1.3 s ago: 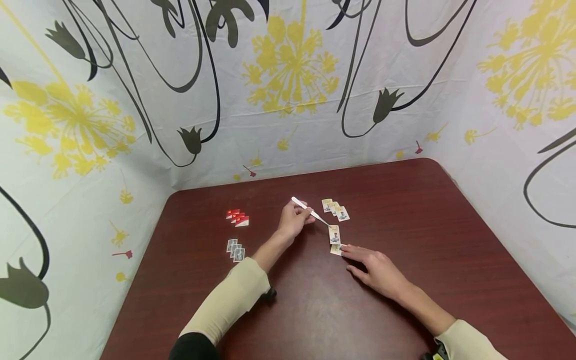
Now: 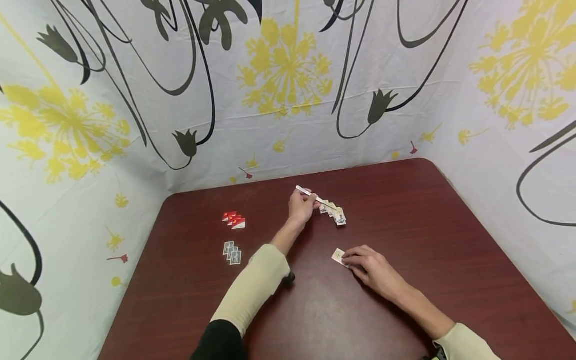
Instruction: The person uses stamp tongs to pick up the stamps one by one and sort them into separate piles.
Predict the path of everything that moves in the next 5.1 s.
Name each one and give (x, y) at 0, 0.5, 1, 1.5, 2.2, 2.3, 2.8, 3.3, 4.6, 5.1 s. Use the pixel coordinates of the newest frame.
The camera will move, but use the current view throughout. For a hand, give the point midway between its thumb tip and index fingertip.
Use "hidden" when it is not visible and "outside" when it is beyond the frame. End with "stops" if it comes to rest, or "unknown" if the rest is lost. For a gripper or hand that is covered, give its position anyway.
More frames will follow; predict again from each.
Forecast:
metal stamp tongs: (316, 198) (317, 200) (318, 196) (312, 205) (312, 235) (312, 235) (315, 237) (316, 239) (321, 229) (318, 231)
left hand: (319, 193) (320, 195) (321, 191) (315, 200) (315, 230) (316, 230) (320, 232) (321, 233) (325, 224) (322, 226)

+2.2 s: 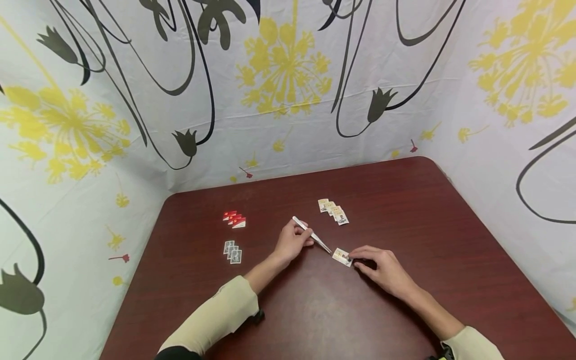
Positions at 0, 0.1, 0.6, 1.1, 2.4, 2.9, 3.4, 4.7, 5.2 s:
metal stamp tongs: (311, 234) (312, 234) (315, 236) (316, 238) (321, 228) (318, 230) (320, 225) (321, 221) (319, 202)
cream and yellow portrait stamp: (342, 257) (342, 257) (343, 257) (342, 257) (346, 251) (345, 251) (347, 251) (344, 246) (343, 228)
left hand: (315, 229) (316, 229) (319, 231) (321, 232) (325, 223) (322, 225) (323, 220) (325, 216) (323, 199)

